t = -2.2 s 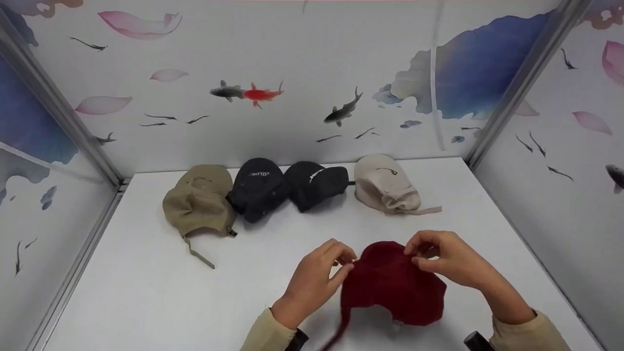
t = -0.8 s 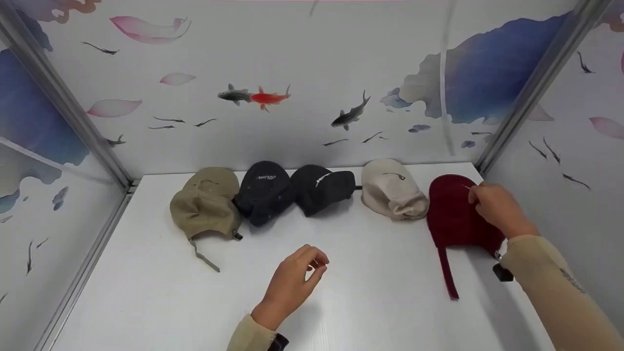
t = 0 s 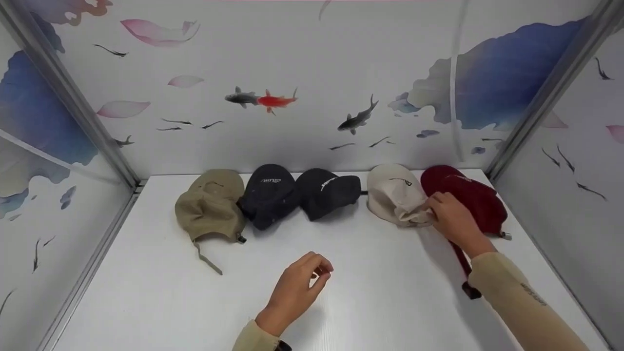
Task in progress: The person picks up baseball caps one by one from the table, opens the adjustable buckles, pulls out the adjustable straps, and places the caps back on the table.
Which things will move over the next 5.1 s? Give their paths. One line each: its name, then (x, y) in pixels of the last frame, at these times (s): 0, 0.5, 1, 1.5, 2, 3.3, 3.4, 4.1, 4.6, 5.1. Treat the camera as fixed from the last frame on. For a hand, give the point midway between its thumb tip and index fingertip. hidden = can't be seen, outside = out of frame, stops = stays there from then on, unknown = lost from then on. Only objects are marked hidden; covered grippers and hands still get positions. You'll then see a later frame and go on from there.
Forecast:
cream baseball cap: (397, 195) (395, 197) (385, 202) (365, 225) (344, 234) (340, 232) (341, 233) (340, 238) (341, 237) (339, 243)
left hand: (335, 273) (333, 273) (343, 265) (363, 260) (363, 259) (346, 257) stops
right hand: (431, 211) (413, 215) (403, 215) (388, 232) (366, 244) (354, 253) (354, 254) (356, 254) (358, 253) (360, 258)

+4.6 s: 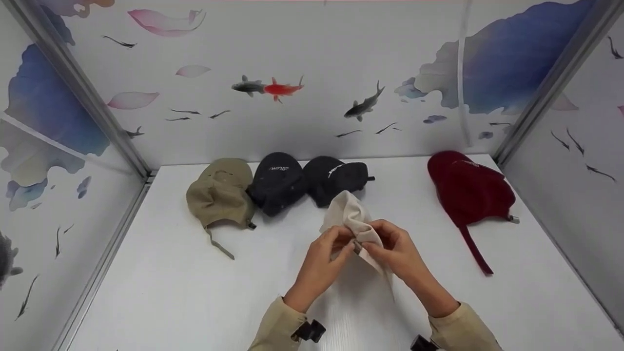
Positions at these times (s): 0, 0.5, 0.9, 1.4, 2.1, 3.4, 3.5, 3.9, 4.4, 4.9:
cream baseball cap: (350, 220) (348, 225) (347, 227) (347, 227) (343, 230) (348, 243) (348, 243) (341, 256) (342, 264) (315, 273)
left hand: (359, 240) (355, 241) (352, 242) (355, 242) (360, 250) (330, 239) (333, 239) (336, 225) (340, 236) (306, 256)
right hand: (367, 237) (368, 241) (368, 242) (367, 244) (365, 246) (372, 254) (372, 255) (370, 258) (372, 257) (374, 249)

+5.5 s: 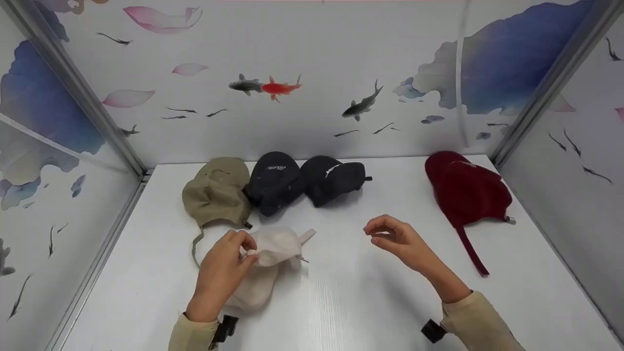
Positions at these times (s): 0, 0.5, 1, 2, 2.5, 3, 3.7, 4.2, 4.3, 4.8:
cream baseball cap: (263, 263) (217, 257) (217, 246) stops
black cap with white logo: (332, 179) (332, 179) (332, 179) (332, 178) (331, 182) (343, 205) (349, 226) (349, 236) stops
left hand: (262, 254) (247, 243) (253, 223) (276, 246) (288, 243) (323, 244) (345, 242) (326, 232) (324, 235) (332, 236)
right hand: (372, 235) (365, 208) (367, 190) (361, 181) (358, 181) (358, 192) (357, 202) (354, 209) (355, 210) (361, 211)

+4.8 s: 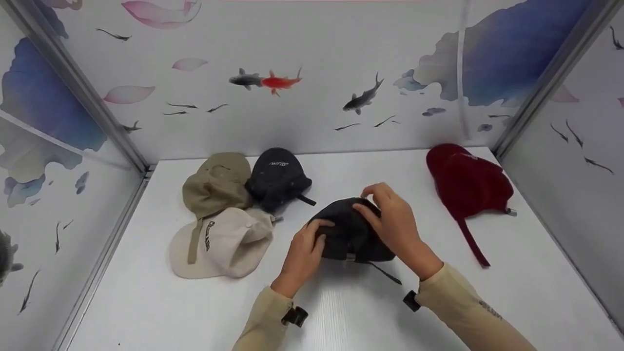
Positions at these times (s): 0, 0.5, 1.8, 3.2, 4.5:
left hand: (334, 229) (328, 230) (353, 251) stops
right hand: (363, 204) (360, 238) (375, 229) (365, 251) (366, 252)

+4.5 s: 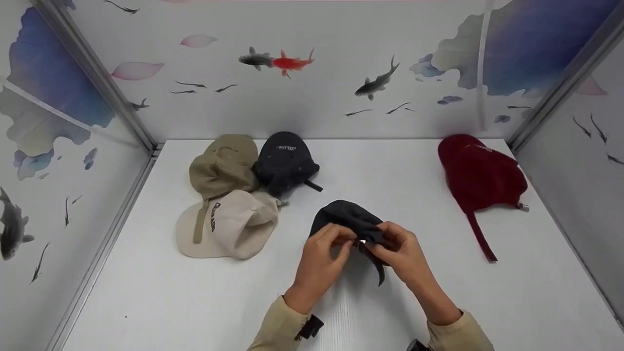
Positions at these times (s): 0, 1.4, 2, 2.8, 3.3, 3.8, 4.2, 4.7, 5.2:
black cap with white logo: (351, 225) (359, 227) (357, 228) (357, 227) (356, 234) (360, 234) (365, 236) (363, 221) (380, 190)
left hand: (360, 240) (354, 236) (359, 237) (351, 232) (359, 244) (341, 231) (366, 242) (371, 244) (358, 242)
right hand: (372, 241) (376, 238) (373, 240) (373, 242) (372, 244) (385, 238) (380, 223) (390, 214) (402, 186)

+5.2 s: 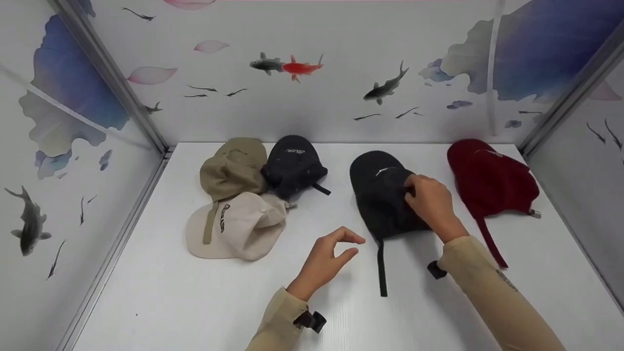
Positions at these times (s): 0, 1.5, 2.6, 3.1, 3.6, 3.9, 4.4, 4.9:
black cap with white logo: (388, 194) (394, 177) stops
navy cap with white lettering: (293, 166) (295, 163) (331, 202) (339, 217) (335, 215) (339, 217) (351, 225) (344, 224)
left hand: (365, 245) (305, 183) (332, 177) (343, 192) (351, 229) (347, 224) (350, 226) (354, 233)
right hand: (411, 191) (398, 197) (364, 219) (358, 227) (365, 225) (367, 227) (366, 243) (369, 239)

